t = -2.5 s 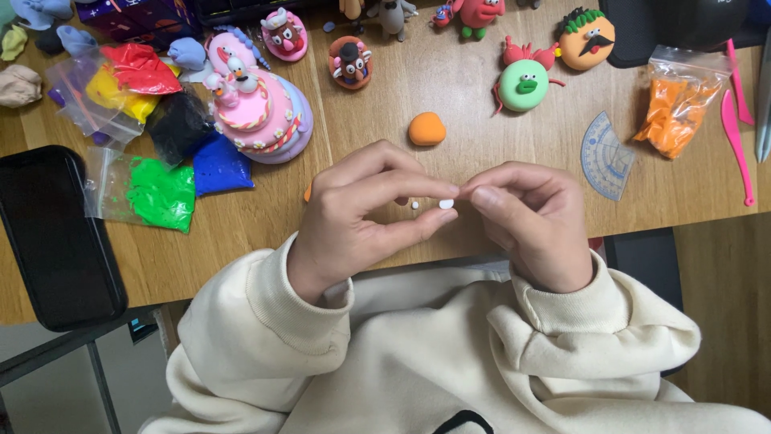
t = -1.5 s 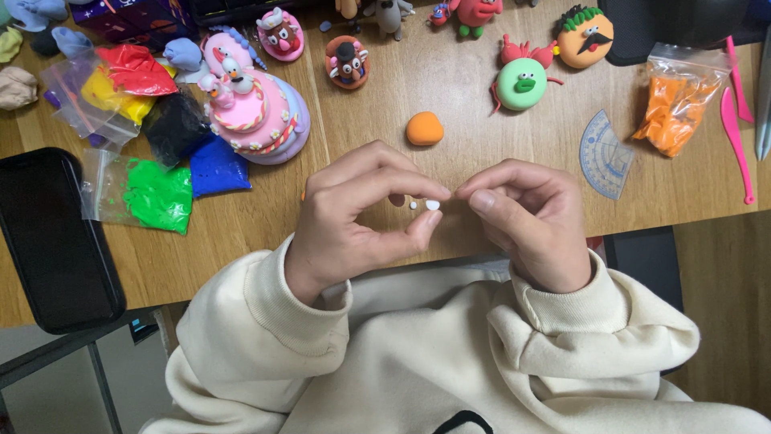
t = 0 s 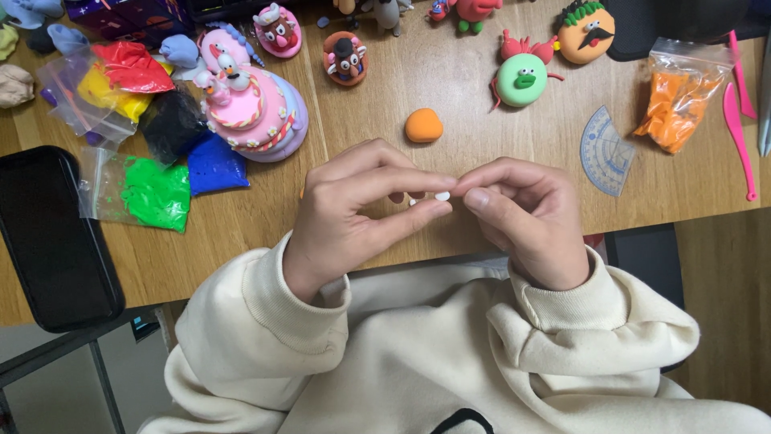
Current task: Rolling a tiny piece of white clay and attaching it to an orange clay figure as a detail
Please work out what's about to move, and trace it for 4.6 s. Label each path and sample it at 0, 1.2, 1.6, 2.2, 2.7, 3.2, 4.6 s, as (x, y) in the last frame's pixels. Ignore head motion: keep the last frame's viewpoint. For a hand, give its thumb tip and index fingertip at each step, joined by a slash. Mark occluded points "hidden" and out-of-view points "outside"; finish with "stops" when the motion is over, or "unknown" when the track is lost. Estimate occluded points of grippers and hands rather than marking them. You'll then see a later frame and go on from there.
tiny white clay piece: (442, 195) (446, 207) (448, 212) (448, 200) (440, 195) hidden (461, 165)
left hand: (447, 202)/(448, 180) (441, 214)/(449, 192) (441, 220)/(451, 195) (440, 208)/(444, 188) (436, 200)/(433, 192) (434, 206)/(438, 197) (405, 186)/(417, 176)
right hand: (468, 191)/(457, 192) (473, 201)/(458, 206) (458, 213)/(458, 212) (452, 203)/(456, 200) (448, 212)/(463, 179) (444, 214)/(447, 197) (462, 180)/(467, 157)

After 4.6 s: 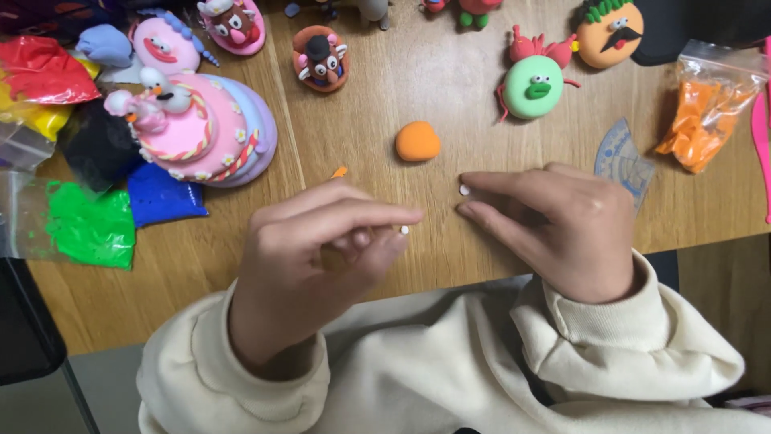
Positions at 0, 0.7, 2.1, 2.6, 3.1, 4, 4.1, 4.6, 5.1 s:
tiny white clay piece: (464, 189) hidden (514, 198) (514, 198) (492, 213) (453, 242) (472, 232) (567, 181) hidden
left hand: (400, 232)/(416, 220) (402, 249)/(403, 244) (391, 241)/(391, 241) (389, 237)/(389, 239) (406, 250)/(410, 251) (445, 272)/(440, 256) (436, 268)/(432, 256) (341, 193)/(334, 194) (349, 170)/(354, 171)
right hand: (464, 207)/(471, 180) (437, 278)/(467, 180) (509, 223)/(508, 175) (509, 202)/(518, 175) (508, 191)/(521, 188) (460, 235)/(446, 229) (451, 235)/(443, 231) (562, 182)/(551, 207) (507, 194)/(497, 198)

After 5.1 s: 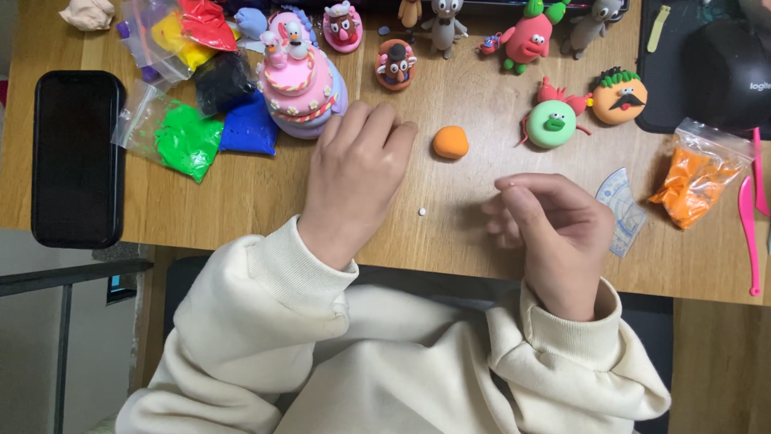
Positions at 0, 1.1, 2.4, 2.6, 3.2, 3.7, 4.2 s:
left hand: (396, 141)/(401, 141) (406, 161)/(410, 149) (413, 197)/(420, 195) (413, 200)/(420, 190) (333, 125)/(452, 68) (281, 144)/(408, 54) (301, 144)/(422, 68)
right hand: (515, 184)/(507, 190) (525, 176)/(505, 207) (481, 186)/(482, 193) (514, 184)/(500, 213) (434, 282)/(420, 214) (408, 324)/(405, 223) (437, 313)/(424, 220)

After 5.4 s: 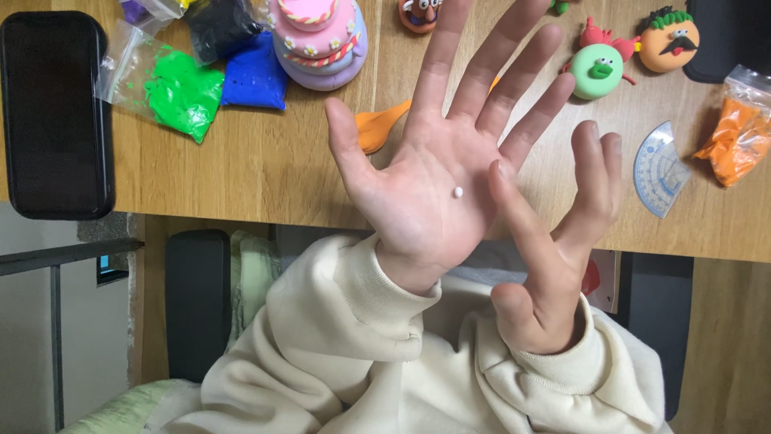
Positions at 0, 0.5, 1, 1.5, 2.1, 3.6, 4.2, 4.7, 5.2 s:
tiny white clay piece: (458, 192) (457, 193) (456, 194) (455, 195) (465, 202) hidden hidden hidden (532, 133)
left hand: (328, 100)/outside (327, 116)/(455, 2) (320, 115)/(439, 4) (322, 110)/(445, 8) (346, 105)/(478, 11) (247, 190)/(258, 127) (224, 188)/(273, 125) (207, 189)/(280, 123) (190, 190)/(283, 118)
right hand: (513, 297)/(499, 176) (456, 294)/(459, 194) (434, 293)/(445, 189) (479, 259)/(477, 179) (468, 207)/(475, 185) (500, 198)/(539, 136) (495, 200)/(531, 139) (490, 206)/(528, 140) (590, 207)/(592, 137)

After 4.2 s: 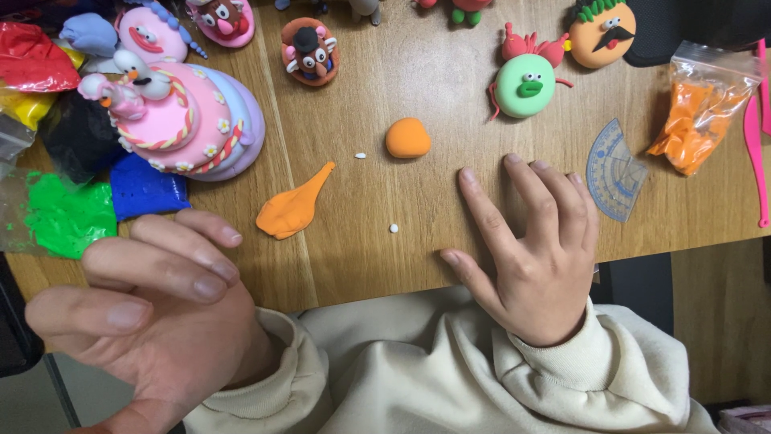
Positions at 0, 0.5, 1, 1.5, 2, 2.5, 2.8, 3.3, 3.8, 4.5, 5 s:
tiny white clay piece: hidden hidden (462, 182) (462, 182) (465, 189) (469, 197) (469, 206) (471, 224) (473, 245) (470, 288) hidden
left hand: outside/(135, 315) outside/(142, 311) outside/(145, 301) (104, 420)/(191, 296) (111, 414)/(191, 293) (115, 410)/(194, 287) (116, 412)/(195, 288) (195, 353)/(243, 272) (470, 288)/(480, 260) (486, 308)/(480, 249) (470, 264)/(466, 248)
right hand: (441, 254)/(466, 177) (437, 260)/(463, 180) (533, 272)/(526, 176) (466, 212)/(478, 171) (463, 204)/(468, 181) (468, 211)/(470, 185) (464, 203)/(470, 191) (469, 213)/(475, 209) (486, 240)/(481, 236) (477, 256)/(446, 247) (485, 214)/(456, 224)

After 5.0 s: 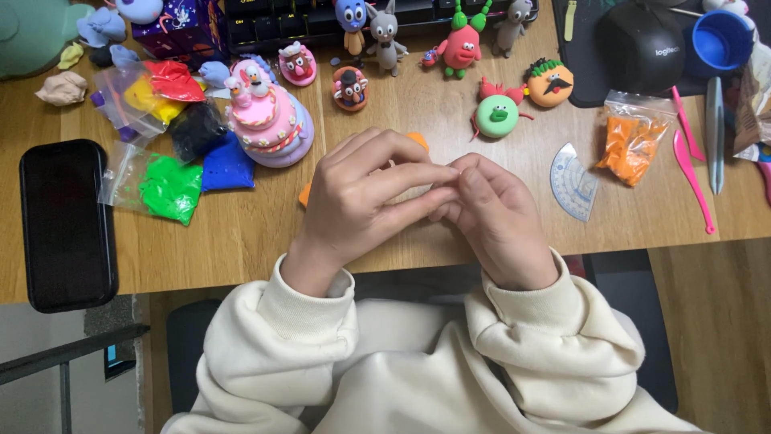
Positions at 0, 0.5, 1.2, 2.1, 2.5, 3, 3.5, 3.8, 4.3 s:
left hand: (453, 186)/(450, 174) (446, 180)/(444, 164) (436, 179)/(435, 167) (343, 155)/(426, 124) (279, 167)/(345, 129) (209, 180)/(279, 144) (210, 170)/(279, 143) stops
right hand: (467, 171)/(450, 186) (477, 161)/(463, 193) (468, 164)/(459, 172) (414, 224)/(425, 219) (446, 193)/(457, 192) (461, 192)/(459, 166) (434, 249)/(443, 190) (428, 249)/(437, 189) (438, 240)/(453, 184)

